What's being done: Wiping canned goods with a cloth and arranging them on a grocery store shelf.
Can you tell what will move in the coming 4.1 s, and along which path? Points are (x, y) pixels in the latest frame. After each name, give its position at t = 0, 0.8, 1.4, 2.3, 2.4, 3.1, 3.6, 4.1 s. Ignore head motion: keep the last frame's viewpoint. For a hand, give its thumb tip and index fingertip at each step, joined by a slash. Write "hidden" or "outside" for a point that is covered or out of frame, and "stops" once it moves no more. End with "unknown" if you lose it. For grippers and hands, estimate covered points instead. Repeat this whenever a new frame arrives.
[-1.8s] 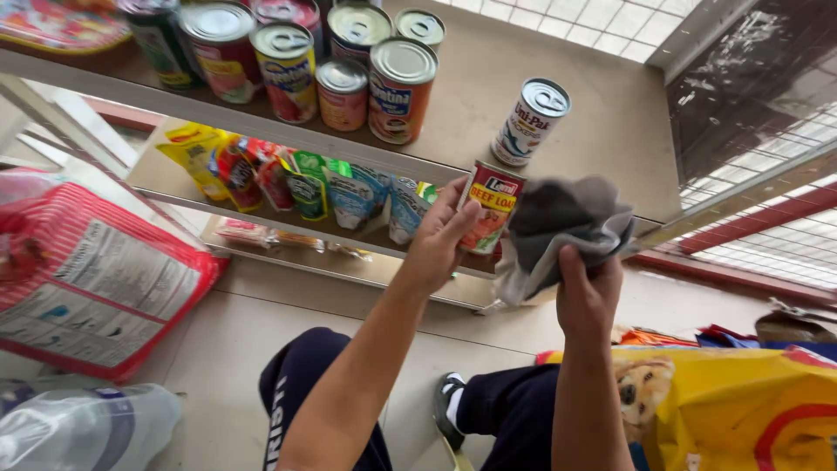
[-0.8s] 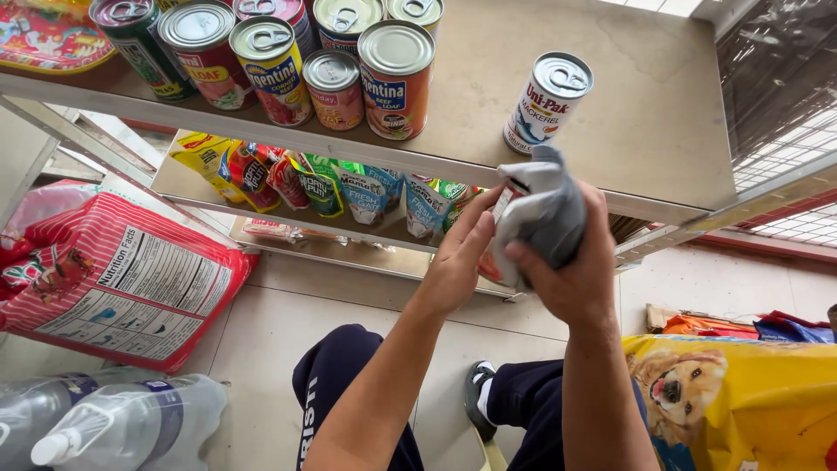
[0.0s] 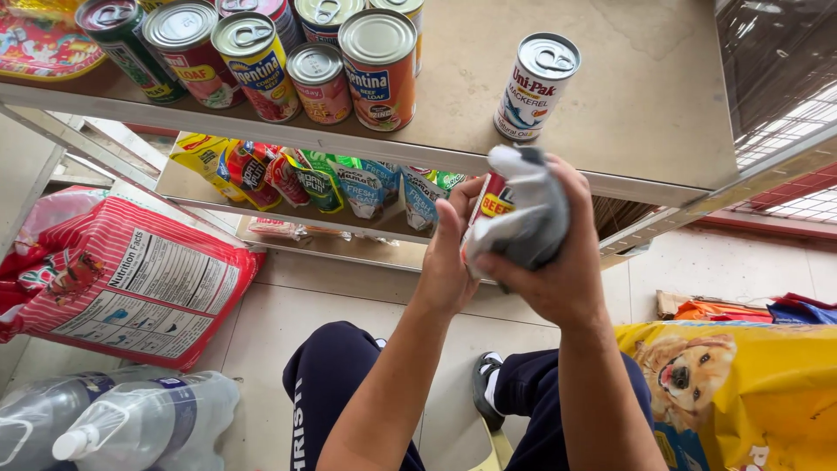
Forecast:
red Lami beef loaf can: (493, 213) (499, 220) (530, 232) (516, 221) (498, 205) (515, 229) (510, 218) (518, 231)
gray and white cloth: (523, 213) (537, 214) (630, 189) (585, 189) (525, 212) (604, 189) (538, 220) (599, 201)
left hand: (432, 202)/(493, 174) (437, 200)/(493, 194) (506, 212)/(526, 198) (500, 216)/(518, 192) (489, 210)/(508, 192) (479, 203)/(507, 193) (485, 207)/(507, 199) (497, 213)/(524, 206)
right hand: (471, 253)/(547, 175) (488, 269)/(550, 169) (563, 198)/(633, 169) (540, 244)/(603, 151) (490, 272)/(553, 153) (539, 232)/(591, 174) (486, 274)/(546, 164) (543, 218)/(593, 173)

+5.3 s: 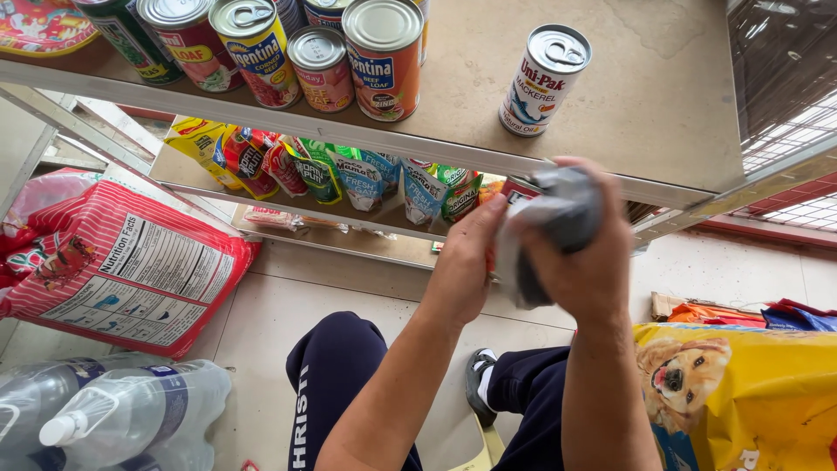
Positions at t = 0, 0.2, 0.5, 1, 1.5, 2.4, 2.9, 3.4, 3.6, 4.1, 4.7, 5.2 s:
red Lami beef loaf can: (514, 220) (520, 232) (518, 235) (519, 229) (518, 232) (529, 251) (513, 238) (506, 228) (516, 237) (513, 234) (509, 226) (515, 236)
gray and white cloth: (552, 229) (600, 211) (597, 220) (556, 242) (577, 214) (619, 203) (587, 222) (546, 250) (605, 215) (594, 216) (541, 253) (594, 217)
left hand: (493, 204)/(522, 207) (493, 202)/(525, 204) (501, 204)/(532, 205) (499, 202)/(522, 208) (497, 208)/(530, 213) (507, 223)/(534, 200) (485, 203)/(523, 205) (494, 212)/(501, 195) (497, 215)/(507, 197) (484, 200)/(517, 198) (488, 202)/(516, 199) (488, 201)/(527, 209)
right hand: (525, 232)/(566, 170) (571, 219)/(615, 160) (566, 205)/(609, 177) (505, 253)/(546, 192) (540, 219)/(621, 196) (592, 209)/(660, 163) (546, 249)/(613, 166) (508, 290)/(586, 169) (555, 206)/(653, 168) (547, 221)/(664, 179) (503, 268)/(557, 175) (545, 215)/(630, 158)

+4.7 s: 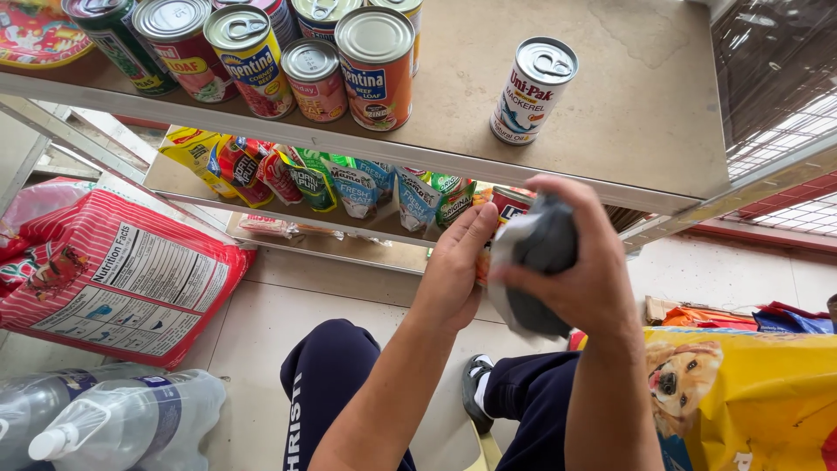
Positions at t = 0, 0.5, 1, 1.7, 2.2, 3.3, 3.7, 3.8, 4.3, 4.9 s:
red Lami beef loaf can: (502, 233) (508, 243) (505, 243) (501, 249) hidden (486, 247) (483, 239) (499, 242) (500, 247) (484, 243)
gray and white cloth: (534, 259) (584, 224) (601, 234) (554, 239) (515, 236) (539, 234) (531, 237) (575, 204) (591, 197) (531, 238)
left hand: (481, 209)/(508, 206) (481, 208)/(519, 216) (476, 209)/(508, 210) (493, 215)/(531, 232) (466, 206)/(507, 205) (477, 210)/(508, 202) (478, 213)/(501, 203) (476, 211)/(507, 208) (487, 219)/(506, 206) (482, 217)/(501, 220)
right hand: (497, 275)/(547, 183) (537, 222)/(618, 166) (554, 245)/(653, 160) (520, 242)/(588, 203) (521, 275)/(519, 210) (505, 274)/(561, 174) (501, 297)/(547, 180) (527, 234)/(597, 166) (545, 236)/(605, 168) (498, 272)/(549, 180)

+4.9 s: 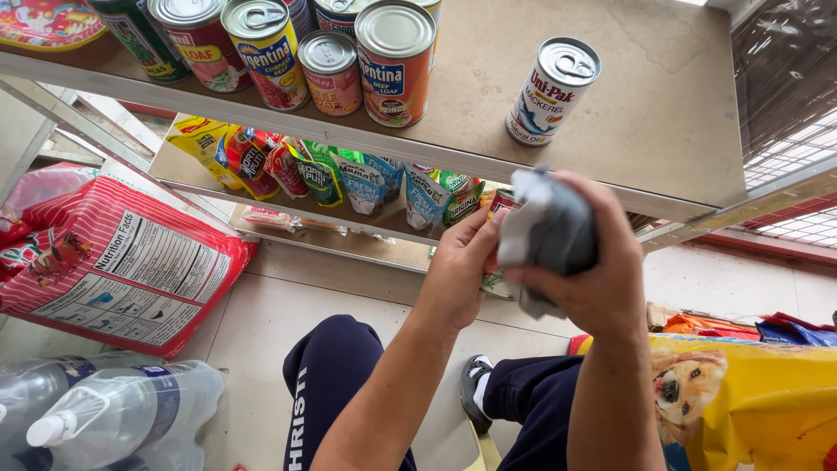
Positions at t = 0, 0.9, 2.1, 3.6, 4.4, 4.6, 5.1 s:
red Lami beef loaf can: (497, 242) (512, 242) (515, 246) hidden (471, 217) (480, 223) (472, 211)
gray and white cloth: (547, 238) (594, 202) (599, 203) (517, 235) (544, 231) (567, 204) (543, 223)
left hand: (496, 216)/(515, 219) (488, 205)/(519, 201) (492, 210)/(525, 213) (465, 194)/(497, 197) (453, 187)/(480, 192) (457, 190)/(488, 191) (493, 205)/(488, 179)
right hand: (511, 271)/(567, 180) (543, 222)/(618, 166) (558, 224)/(627, 165) (490, 268)/(537, 174) (495, 263)/(562, 169) (511, 220)/(592, 157) (499, 242)/(544, 170)

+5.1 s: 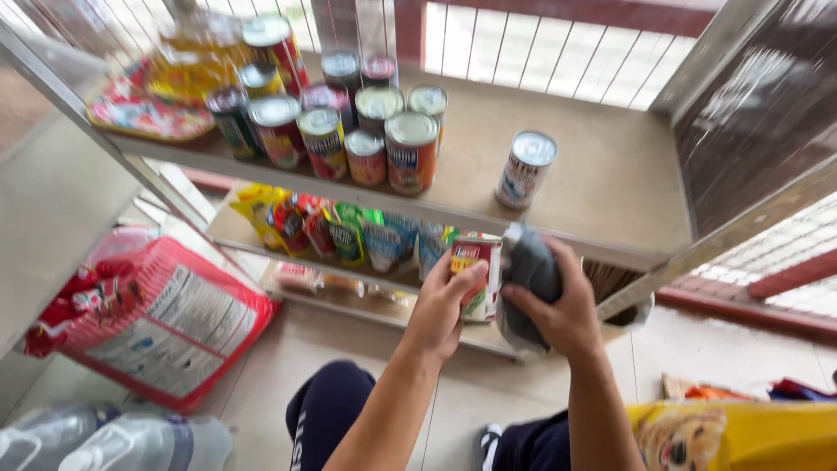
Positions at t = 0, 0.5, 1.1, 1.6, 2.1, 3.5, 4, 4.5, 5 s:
red Lami beef loaf can: (475, 276) outside outside outside outside stops
gray and white cloth: (528, 281) (487, 321) (477, 309) (477, 310) (491, 326) (500, 333) (542, 293) (509, 316) (523, 289)
small pink can: (366, 158) (366, 158) (366, 158) (366, 158) (366, 158) (370, 171) (444, 278) (477, 313) (482, 310)
left hand: (484, 263)/(482, 245) outside outside outside unknown
right hand: (493, 297)/(527, 239) (478, 333)/(483, 292) (477, 329)/(475, 300) (472, 332)/(474, 298) (479, 337)/(484, 301) (483, 342)/(495, 301) (531, 305)/(549, 256) (480, 351)/(496, 273) (490, 294)/(524, 262)

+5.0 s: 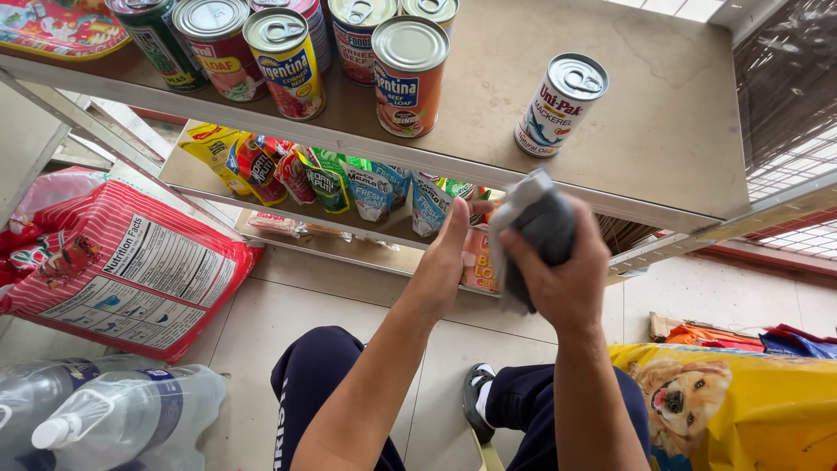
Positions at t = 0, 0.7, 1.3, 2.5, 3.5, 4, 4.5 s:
gray and white cloth: (534, 235) (510, 249) (576, 226) (579, 237) (532, 254) (536, 254) (554, 273)
small pink can: (481, 259) (487, 253) (492, 248) (496, 246) outside outside hidden
left hand: (454, 204)/(487, 201) (468, 208)/(470, 190) (478, 224)/(483, 189) (483, 225)/(499, 200) unknown
right hand: (492, 242)/(536, 202) (473, 280)/(541, 183) (532, 225)/(584, 197) (517, 254)/(581, 204) (515, 246)/(532, 220) (515, 250)/(536, 221) (522, 273)/(544, 242)

